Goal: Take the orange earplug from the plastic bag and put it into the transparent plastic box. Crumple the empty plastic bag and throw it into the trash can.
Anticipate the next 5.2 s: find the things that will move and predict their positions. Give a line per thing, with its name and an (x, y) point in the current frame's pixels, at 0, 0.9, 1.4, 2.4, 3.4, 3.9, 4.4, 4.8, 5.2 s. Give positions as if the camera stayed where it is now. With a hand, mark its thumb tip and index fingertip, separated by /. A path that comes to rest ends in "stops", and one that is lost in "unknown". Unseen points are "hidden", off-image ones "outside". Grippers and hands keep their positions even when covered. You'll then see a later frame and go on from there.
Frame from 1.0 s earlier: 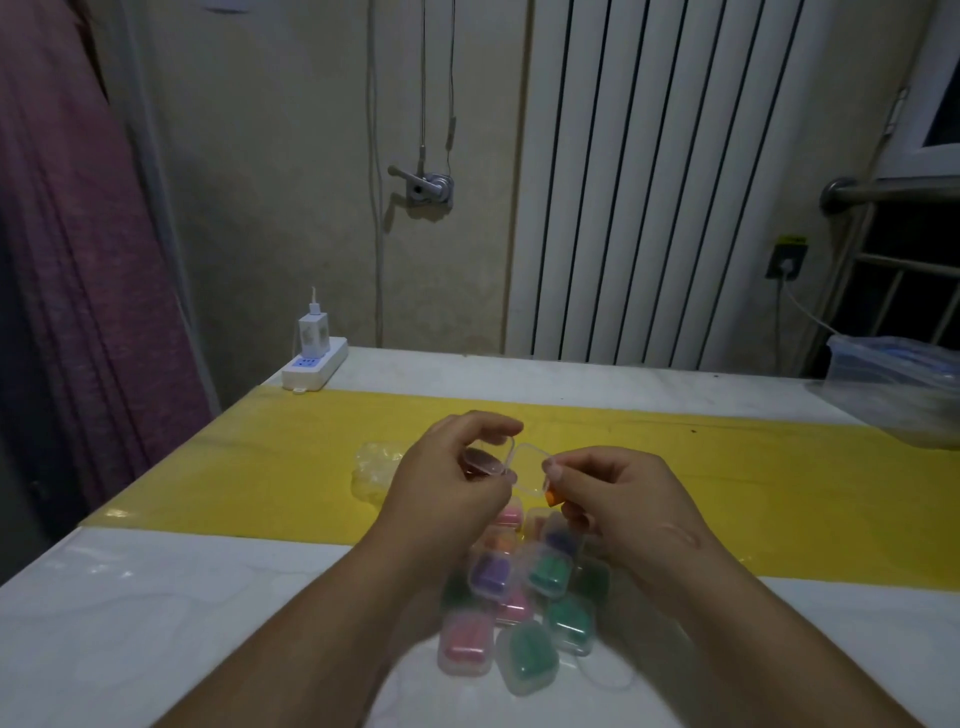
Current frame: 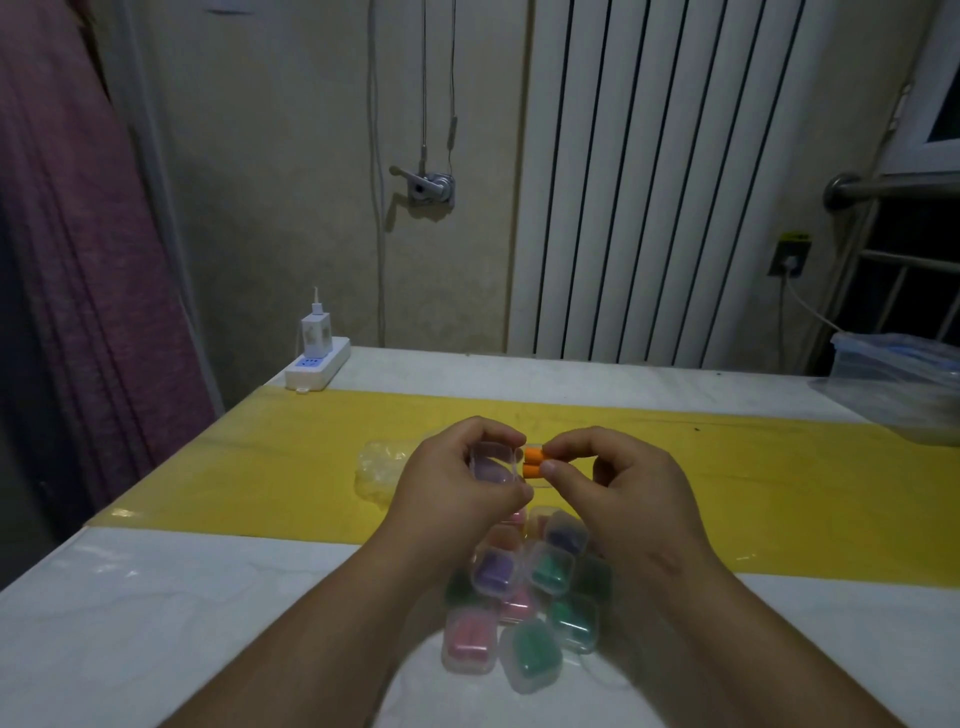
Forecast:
small transparent plastic box: (497, 462) (508, 450) (546, 458) (578, 438) (555, 505) stops
pair of orange earplugs: (534, 462) (544, 457) (548, 457) (578, 438) (557, 506) (557, 506) hidden hidden hidden
clear plastic zip bag: (382, 471) (382, 471) (382, 471) (382, 471) (453, 456) (480, 426) (494, 452) (495, 456) (508, 468)
left hand: (529, 487)/(529, 443) (503, 434)/(508, 414) (543, 467)/(542, 438) (487, 441)/(500, 426) (432, 482)/(450, 468) (446, 411)/(438, 410) (487, 458)/(465, 419) (491, 454)/(473, 416) (478, 461)/(478, 417)
right hand: (543, 458)/(541, 453) (553, 455)/(556, 443) (543, 450)/(556, 437) (591, 425)/(583, 431) (577, 466)/(564, 472) (548, 445)/(547, 422) (512, 487)/(525, 422) (505, 488)/(530, 388) (545, 456)/(547, 472)

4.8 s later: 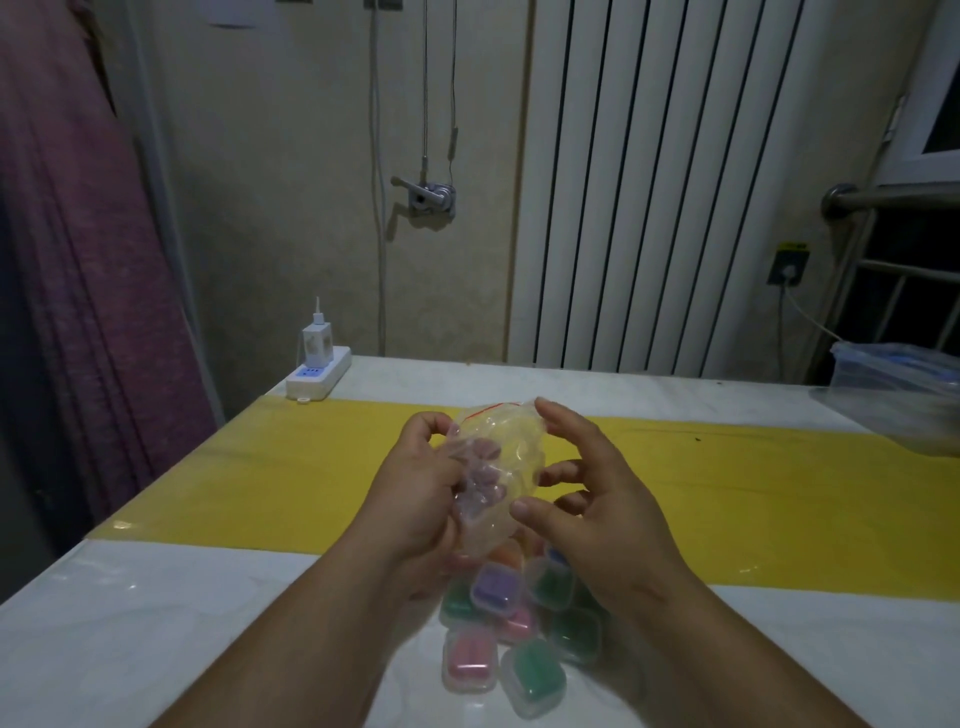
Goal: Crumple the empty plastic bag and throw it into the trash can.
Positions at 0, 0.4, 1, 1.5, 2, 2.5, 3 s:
clear plastic zip bag: (497, 470) (510, 482) (512, 460) (502, 448) (213, 431) outside outside
left hand: (493, 466)/(474, 428) (479, 473)/(479, 429) (508, 475)/(497, 463) (492, 446)/(491, 439) (234, 439)/(213, 429) outside outside
right hand: (506, 501)/(532, 402) (546, 469)/(549, 485) (523, 468)/(513, 447) (514, 458)/(510, 443) (255, 431)/(271, 430) outside outside

